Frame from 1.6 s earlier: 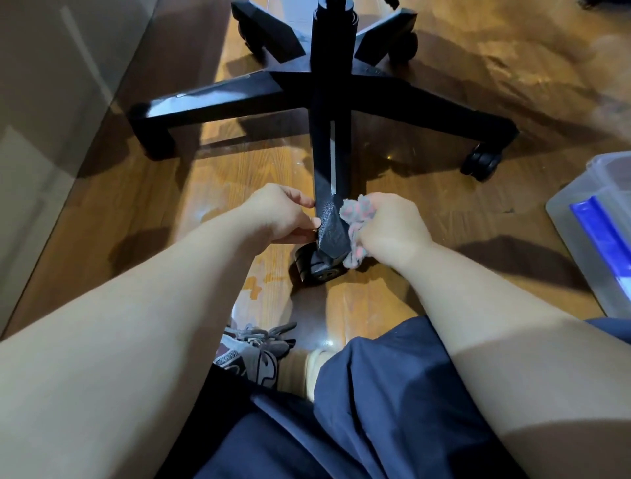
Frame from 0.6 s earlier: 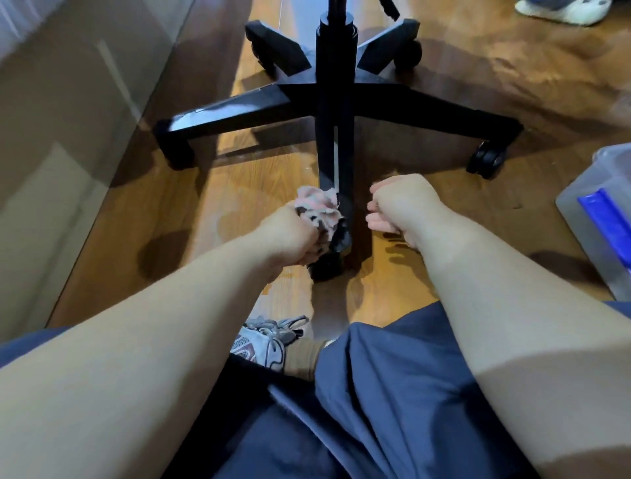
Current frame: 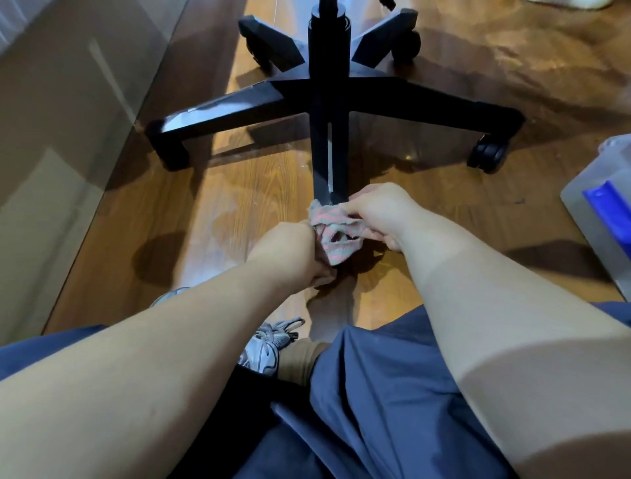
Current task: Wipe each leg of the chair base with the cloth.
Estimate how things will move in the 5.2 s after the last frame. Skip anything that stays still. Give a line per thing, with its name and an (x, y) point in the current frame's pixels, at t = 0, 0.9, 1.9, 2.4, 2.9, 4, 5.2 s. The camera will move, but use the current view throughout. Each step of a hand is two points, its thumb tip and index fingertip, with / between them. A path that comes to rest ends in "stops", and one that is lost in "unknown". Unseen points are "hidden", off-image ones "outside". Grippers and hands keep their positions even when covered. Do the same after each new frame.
pink and grey cloth: (335, 232) (325, 201) hidden hidden (312, 105) (342, 152) (365, 248)
left hand: (323, 269)/(307, 260) (320, 210)/(332, 206) unknown
right hand: (339, 207)/(343, 203) (343, 188)/(347, 179) unknown

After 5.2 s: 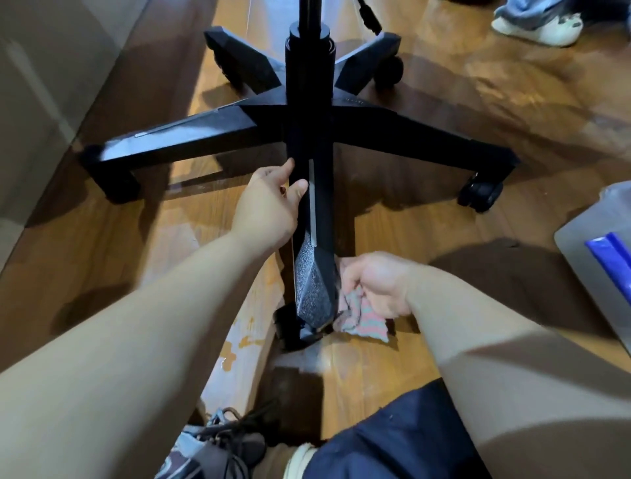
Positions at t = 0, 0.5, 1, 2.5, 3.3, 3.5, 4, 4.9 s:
pink and grey cloth: (358, 311) (363, 304) (353, 223) (275, 208) (282, 275) (280, 243) (285, 271) (306, 328)
left hand: (300, 176)/(286, 155) (301, 174)/(286, 153) (368, 245)/(343, 162) (284, 198)/(291, 202) (294, 272)/(314, 279) (286, 229)/(308, 233) (283, 250)/(285, 281) (326, 363)/(293, 333)
right hand: (347, 294)/(337, 288) (359, 293)/(342, 286) (362, 237)/(331, 198) (311, 167)/(319, 140) (306, 177)/(320, 147) (313, 206)/(324, 171) (316, 217)/(329, 181) (317, 351)/(324, 336)

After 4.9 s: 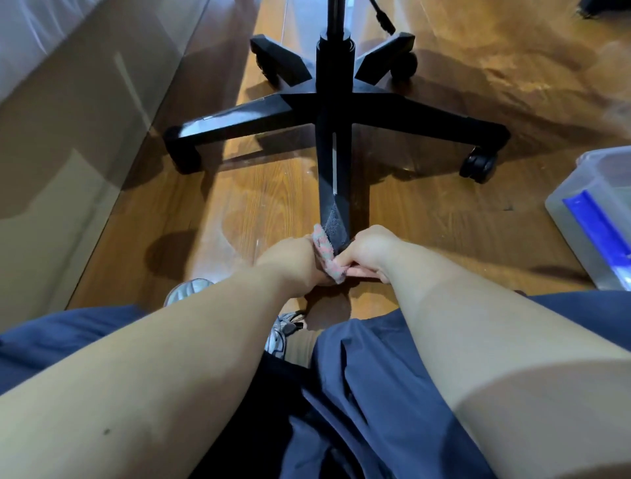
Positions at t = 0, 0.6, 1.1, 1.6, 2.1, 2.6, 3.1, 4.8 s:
pink and grey cloth: (326, 254) (319, 255) (300, 237) (304, 260) (316, 274) (335, 273) (362, 244) hidden
left hand: (340, 278)/(316, 259) (311, 263)/(319, 262) (293, 254)/(301, 251) (311, 265)/(303, 266) (301, 287)/(314, 291) (303, 266)/(292, 243) (309, 262)/(313, 251) unknown
right hand: (334, 269)/(339, 260) (332, 248)/(336, 248) (335, 225)/(337, 235) (336, 224)/(338, 229) (328, 237)/(345, 281) (356, 267)/(353, 269) (364, 248)/(357, 240) (362, 240)/(359, 238)

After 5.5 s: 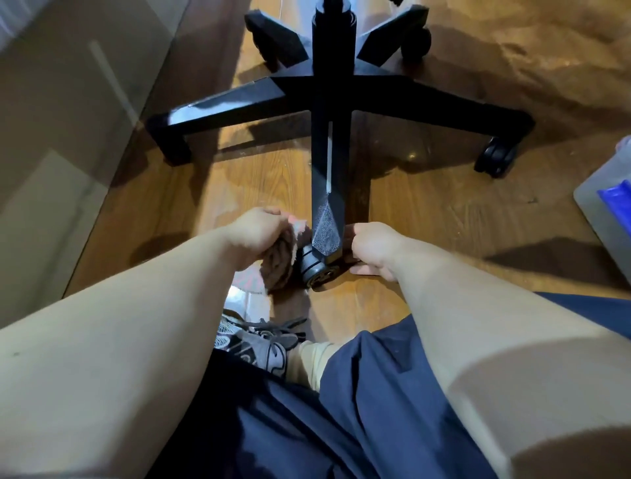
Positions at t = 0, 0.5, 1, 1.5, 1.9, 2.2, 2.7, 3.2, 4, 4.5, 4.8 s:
pink and grey cloth: (279, 255) (290, 248) (341, 274) (330, 284) (361, 205) (357, 163) (337, 137) (374, 124) (394, 188) (384, 168) (392, 167)
black wheeled office chair: (332, 85) (332, 85) (332, 85) (332, 85) (332, 85) (332, 85) (335, 72) (346, 66) (352, 78) (351, 79) (349, 84)
left hand: (278, 227)/(294, 230) (299, 227)/(307, 232) (298, 284)/(306, 250) (291, 281)/(301, 243) (291, 242)/(311, 243) (301, 242)/(324, 227) (247, 107)/(230, 77) (270, 128)/(229, 126) (302, 96)/(305, 110) (277, 102)/(264, 83) (276, 109)/(259, 96)
right hand: (356, 248)/(332, 231) (347, 243)/(326, 236) (351, 274)/(340, 264) (336, 292)/(328, 274) (366, 216)/(362, 191) (361, 153)/(367, 151) (335, 130)/(357, 109) (374, 130)/(385, 93) (375, 155)/(374, 155) (368, 135)/(364, 136) (377, 145)/(382, 144)

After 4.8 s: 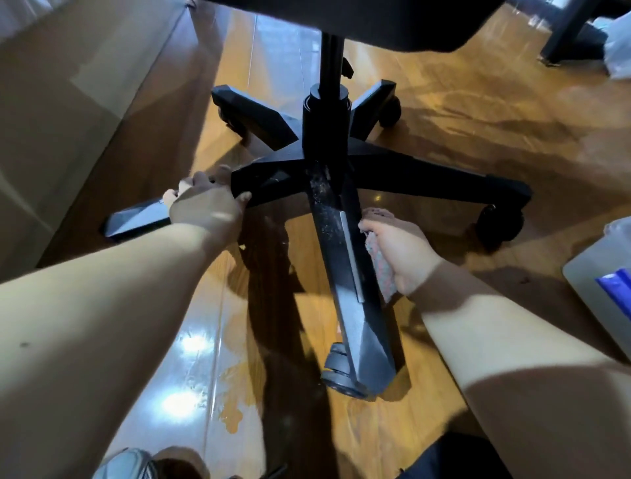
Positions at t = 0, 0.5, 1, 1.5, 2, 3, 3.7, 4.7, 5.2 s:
pink and grey cloth: (381, 257) (403, 275) (389, 233) (359, 239) (325, 247) (374, 228) (334, 191) (314, 197) (376, 196)
black wheeled office chair: (326, 166) (324, 187) (326, 186) stops
left hand: (244, 189)/(224, 174) (241, 223)/(226, 206) (260, 205)/(260, 211) (348, 240)/(347, 229) (305, 231)/(304, 208) (344, 266)/(330, 216) (348, 274)/(328, 228) stops
right hand: (361, 231)/(368, 233) (379, 244)/(371, 246) (407, 212)/(393, 204) (377, 199)/(374, 195) (345, 232)/(339, 209) (366, 232)/(369, 239) (358, 220)/(325, 220) (360, 218)/(324, 227) (387, 241)/(359, 198)

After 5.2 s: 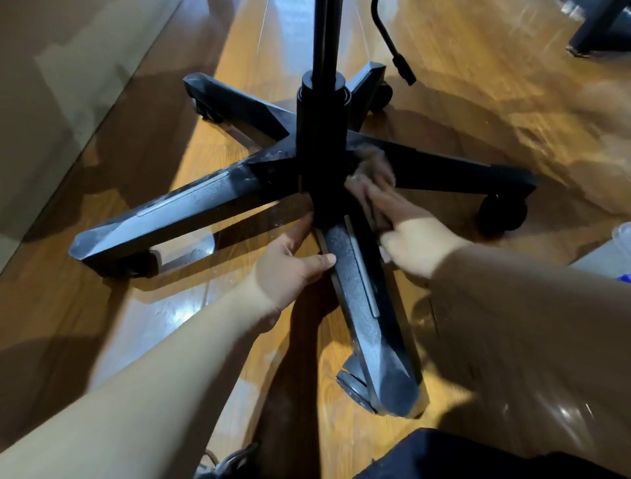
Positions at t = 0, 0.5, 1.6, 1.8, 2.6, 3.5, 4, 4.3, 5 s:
pink and grey cloth: (371, 180) (356, 197) (338, 184) (346, 187) (334, 243) (341, 292) (321, 284) (371, 301) (333, 312)
black wheeled office chair: (321, 164) (323, 166) (323, 150) (323, 147) (312, 136) (295, 140) stops
left hand: (330, 260)/(320, 212) (327, 242)/(320, 197) (320, 239)/(326, 214) (320, 239)/(334, 237) (302, 235)/(303, 212) (294, 252)/(292, 224) (260, 254)/(275, 232) (375, 306)/(379, 279) (294, 305)/(313, 296)
right hand: (379, 229)/(353, 181) (375, 224)/(350, 186) (360, 204)/(337, 172) (363, 212)/(338, 185) (348, 275)/(319, 229) (342, 326)/(311, 291) (308, 340)/(273, 314) (363, 265)/(365, 233) (329, 324)/(342, 309)

